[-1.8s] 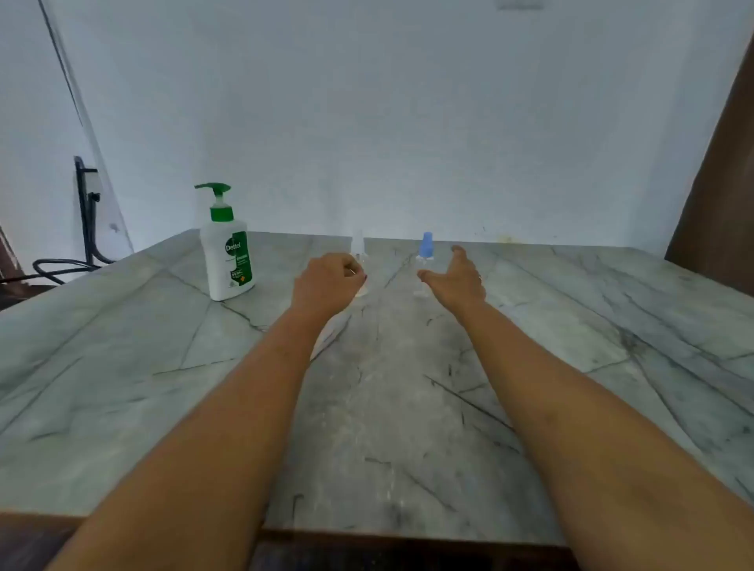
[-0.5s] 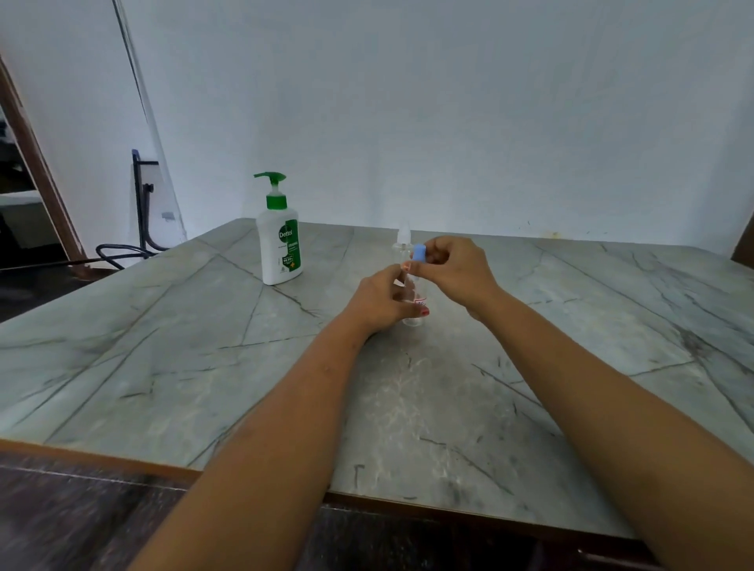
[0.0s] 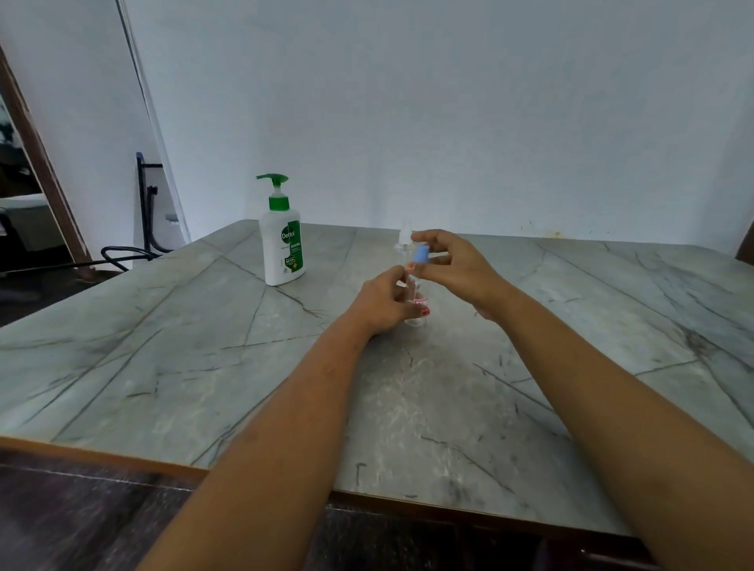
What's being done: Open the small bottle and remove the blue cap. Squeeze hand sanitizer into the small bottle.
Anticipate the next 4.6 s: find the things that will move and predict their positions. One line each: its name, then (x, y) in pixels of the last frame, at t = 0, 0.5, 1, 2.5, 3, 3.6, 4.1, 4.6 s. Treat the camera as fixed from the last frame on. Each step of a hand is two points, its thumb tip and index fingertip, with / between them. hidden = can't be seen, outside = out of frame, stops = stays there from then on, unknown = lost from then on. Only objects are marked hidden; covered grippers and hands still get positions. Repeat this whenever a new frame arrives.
small clear bottle with red label: (415, 299) (414, 300) (416, 300) (387, 288) (364, 280) stops
blue spray cap with tube: (422, 252) (422, 250) (423, 252) (470, 246) (459, 301) stops
left hand: (431, 306)/(418, 278) (429, 307)/(417, 284) (431, 306)/(419, 280) (394, 295)/(386, 277) (371, 291)/(363, 275) (376, 291)/(356, 268) (383, 293)/(354, 260) (385, 292)/(352, 256)
right hand: (408, 264)/(411, 239) (412, 263)/(411, 240) (411, 263)/(411, 239) (458, 247)/(465, 239) (451, 304)/(457, 284) (446, 308)/(456, 282) stops

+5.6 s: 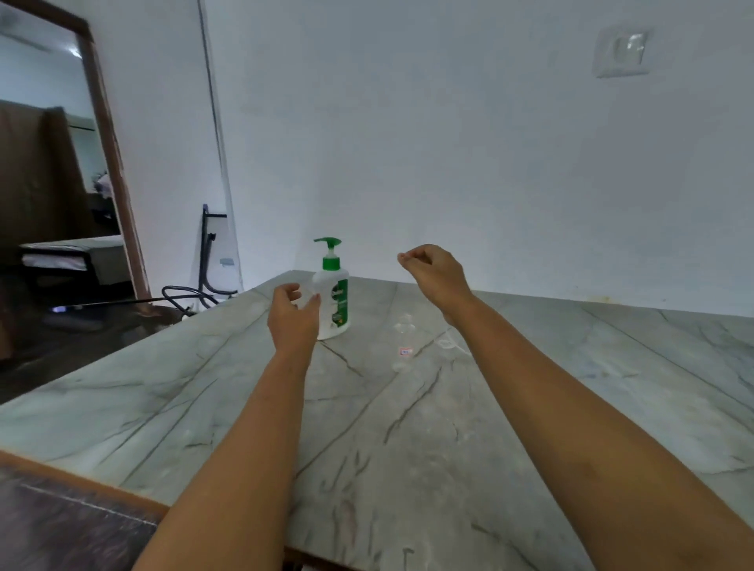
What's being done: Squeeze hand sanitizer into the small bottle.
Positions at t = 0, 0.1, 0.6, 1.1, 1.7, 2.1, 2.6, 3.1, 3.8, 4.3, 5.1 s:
small clear bottle with red label: (404, 343) (404, 343) (404, 343) (404, 343) (407, 342) (409, 342) (494, 365) (530, 377) (528, 378) stops
white and green Dettol pump bottle: (331, 300) (331, 300) (337, 289) (413, 245) (503, 364) (488, 368) (589, 410) (626, 424) (620, 424) (627, 422) (626, 415)
left hand: (315, 293)/(298, 286) (324, 290)/(299, 279) (334, 285)/(326, 281) (411, 229)/(406, 224) (459, 329)/(444, 311) (435, 352)/(411, 325) (509, 369)/(498, 351) (549, 382)/(534, 360) (552, 384)/(527, 359) (547, 379)/(521, 359) (546, 400)/(524, 366)
right hand: (401, 251)/(403, 258) (379, 249)/(382, 257) (367, 264)/(371, 256) (399, 200)/(437, 157) (468, 306)/(481, 269) (461, 307)/(468, 281) (536, 345)/(533, 317) (568, 351)/(559, 318) (542, 375)/(545, 311) (544, 390)/(543, 318) (536, 385)/(536, 326)

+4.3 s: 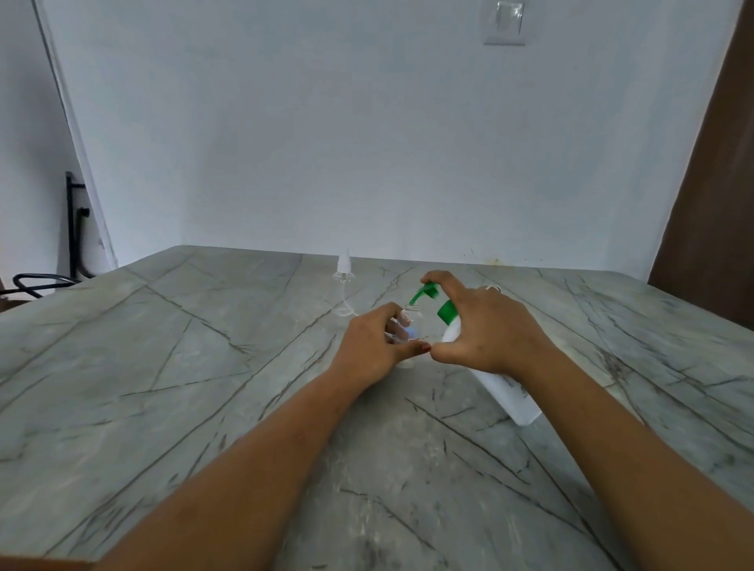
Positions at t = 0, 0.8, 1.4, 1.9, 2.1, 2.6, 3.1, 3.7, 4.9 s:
left hand: (430, 335)/(408, 319) (429, 356)/(411, 326) (423, 364)/(411, 332) (417, 366)/(412, 336) (409, 370)/(410, 338) (400, 371)/(411, 344) stops

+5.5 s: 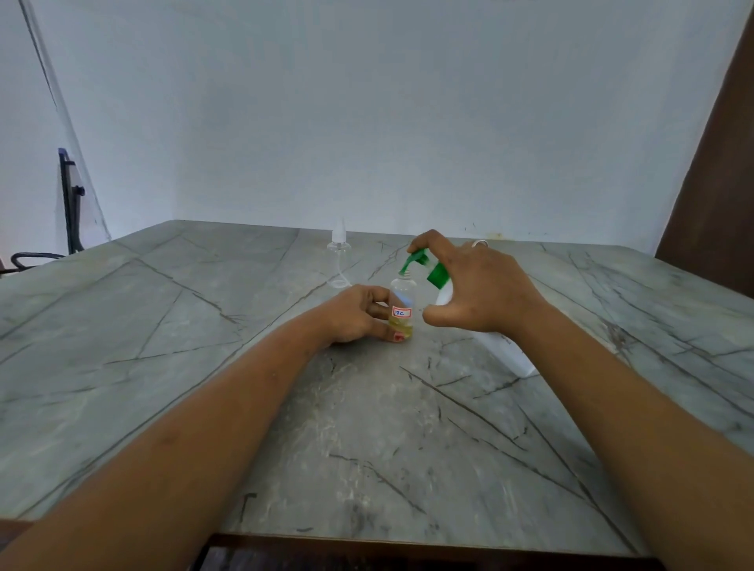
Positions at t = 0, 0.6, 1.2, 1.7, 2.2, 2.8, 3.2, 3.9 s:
right hand: (421, 307)/(413, 250) (425, 306)/(421, 253) (428, 327)/(411, 242) (430, 315)/(418, 251) stops

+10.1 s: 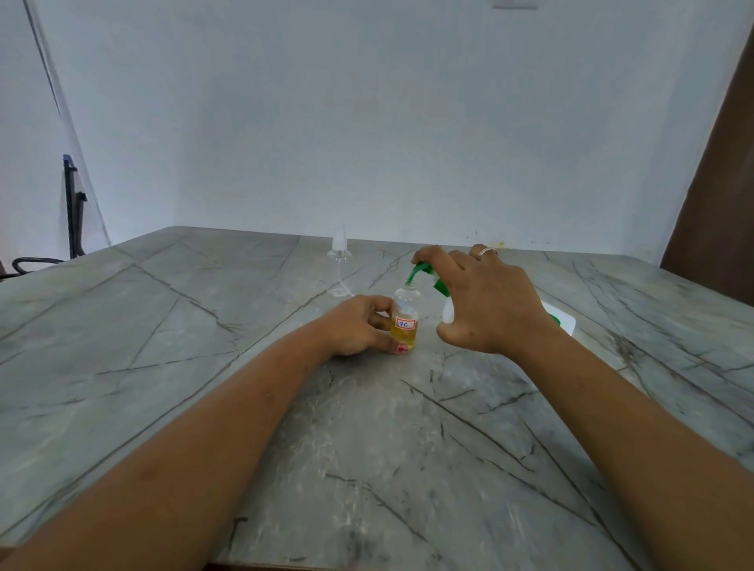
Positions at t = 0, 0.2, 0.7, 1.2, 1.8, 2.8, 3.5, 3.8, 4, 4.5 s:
left hand: (406, 348)/(406, 314) (407, 349)/(407, 315) (411, 335)/(404, 304) (410, 332)/(402, 303) (411, 334)/(406, 306) (412, 332)/(405, 302) stops
right hand: (433, 320)/(417, 254) (434, 320)/(416, 250) (433, 321)/(414, 249) (433, 319)/(414, 247) (431, 315)/(409, 236) (433, 318)/(415, 257) stops

